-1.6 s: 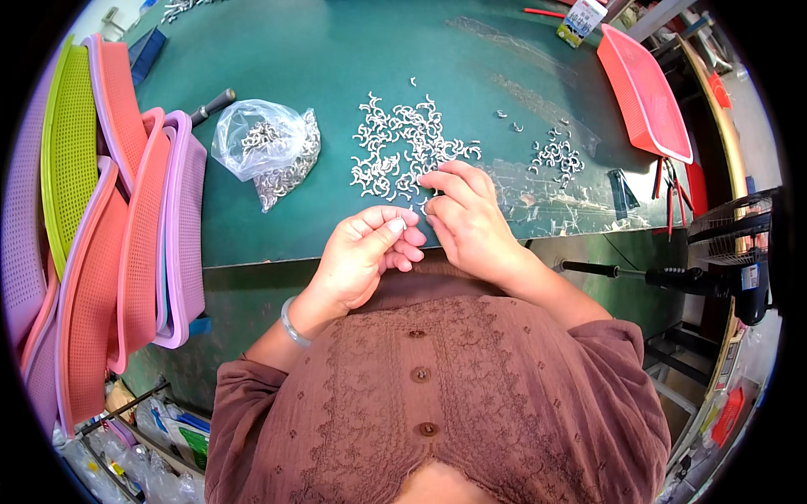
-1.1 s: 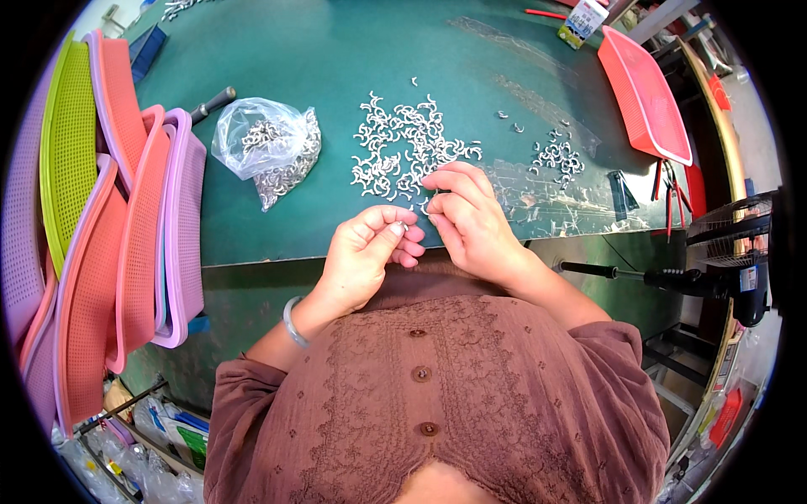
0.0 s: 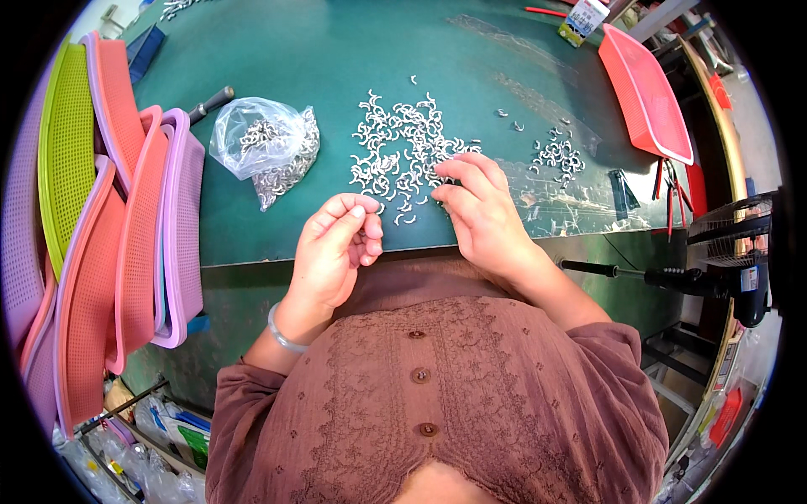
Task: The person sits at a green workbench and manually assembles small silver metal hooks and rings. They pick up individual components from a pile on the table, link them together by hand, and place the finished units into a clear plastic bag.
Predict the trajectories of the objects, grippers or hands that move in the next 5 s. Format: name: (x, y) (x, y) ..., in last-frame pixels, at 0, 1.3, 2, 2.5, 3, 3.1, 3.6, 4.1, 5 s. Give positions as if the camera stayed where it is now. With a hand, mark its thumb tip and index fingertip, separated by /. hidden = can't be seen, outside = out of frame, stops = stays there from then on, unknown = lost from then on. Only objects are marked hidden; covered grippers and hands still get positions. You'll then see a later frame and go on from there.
left hand: (357, 205)/(372, 207) (367, 162)/(362, 134) (359, 170)/(353, 140) (343, 205)/(348, 175) (345, 214)/(358, 186) (346, 216)/(361, 188) (352, 225)/(372, 197) (373, 229)/(398, 205) (356, 224)/(378, 204)
right hand: (448, 205)/(439, 193) (401, 163)/(387, 115) (407, 139)/(390, 101) (462, 181)/(447, 161) (457, 218)/(445, 202) (454, 219)/(442, 203) (463, 217)/(436, 199) (449, 212)/(422, 194) (447, 209)/(417, 196)

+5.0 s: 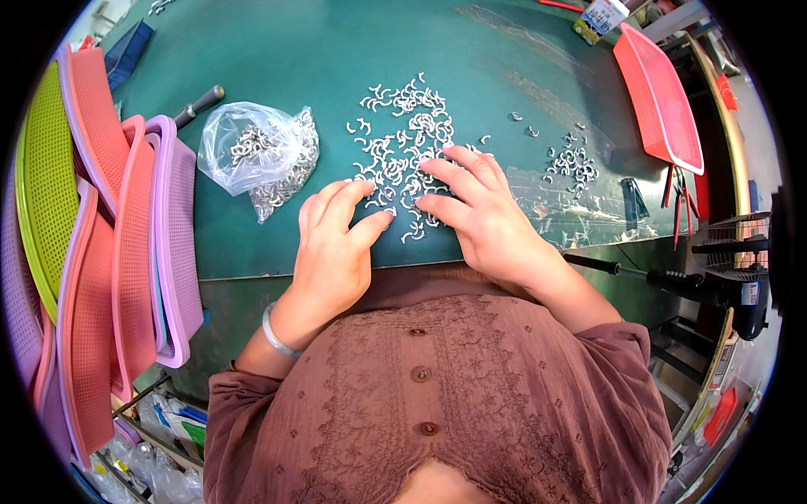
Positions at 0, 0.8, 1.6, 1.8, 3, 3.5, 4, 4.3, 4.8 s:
left hand: (360, 234)/(383, 214) (347, 231)/(367, 208) (354, 229)/(374, 208) (344, 224)/(365, 202) (336, 220)/(354, 192) (341, 212)/(362, 178) (346, 201)/(369, 167) (349, 206)/(377, 183) (353, 204)/(372, 182)
right hand: (455, 218)/(425, 205) (444, 214)/(412, 203) (438, 208)/(407, 196) (433, 207)/(399, 195) (418, 204)/(382, 190) (426, 195)/(389, 183) (441, 186)/(406, 169) (442, 181)/(410, 161) (430, 184)/(412, 170)

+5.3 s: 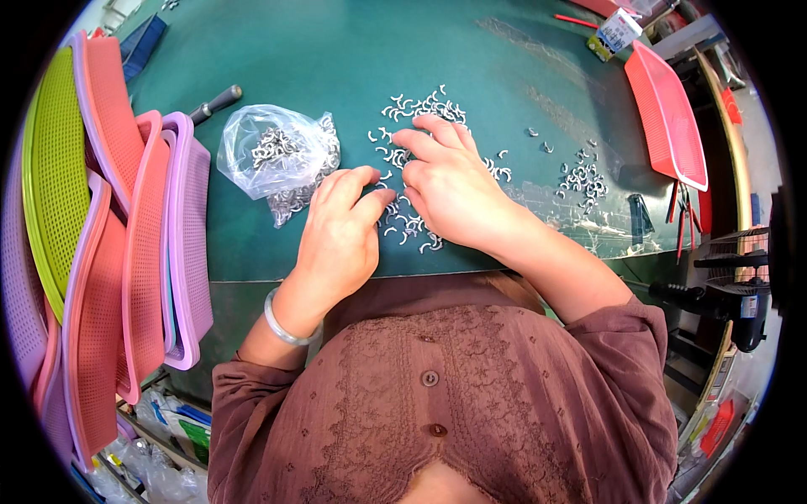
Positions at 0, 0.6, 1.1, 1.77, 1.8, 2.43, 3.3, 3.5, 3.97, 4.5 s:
pile of small curved silver metal hooks: (419, 165) (419, 165) (419, 165) (439, 161) stops
left hand: (364, 215)/(387, 193) (397, 192)/(401, 177) (415, 189)/(414, 183) (391, 210)/(431, 194) (390, 210)/(429, 193) (408, 221)/(439, 203) (422, 232)/(456, 219) (423, 224)/(458, 207) (408, 204)/(443, 179) (416, 199)/(451, 174)
right hand: (417, 189)/(411, 178) (415, 185)/(420, 184) (438, 190)/(434, 186) (591, 176)/(592, 169) (587, 176)/(586, 169) (509, 227)/(487, 211) (502, 232)/(487, 219) (508, 219)/(485, 200) (503, 213)/(478, 190) (498, 213)/(474, 194)

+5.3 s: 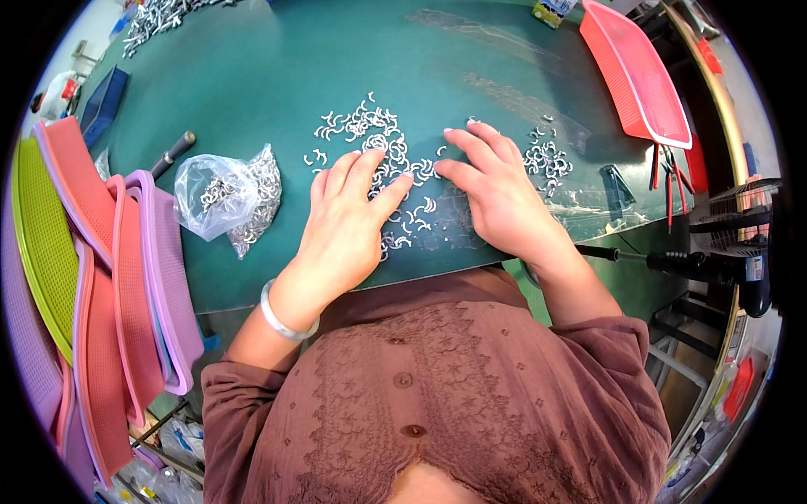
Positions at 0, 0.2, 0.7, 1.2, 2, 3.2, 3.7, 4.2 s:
left hand: (373, 213)/(403, 186) (374, 210)/(407, 184) (373, 216)/(407, 188) (334, 221)/(367, 189) (346, 228)/(378, 201) (349, 191)/(380, 165) (344, 183)/(369, 150) (340, 182)/(366, 150)
right hand: (472, 186)/(445, 167) (477, 181)/(451, 161) (490, 176)/(457, 161) (473, 182)/(438, 167) (449, 199)/(413, 187) (441, 165)/(404, 145) (432, 159)/(404, 148) (441, 158)/(406, 146)

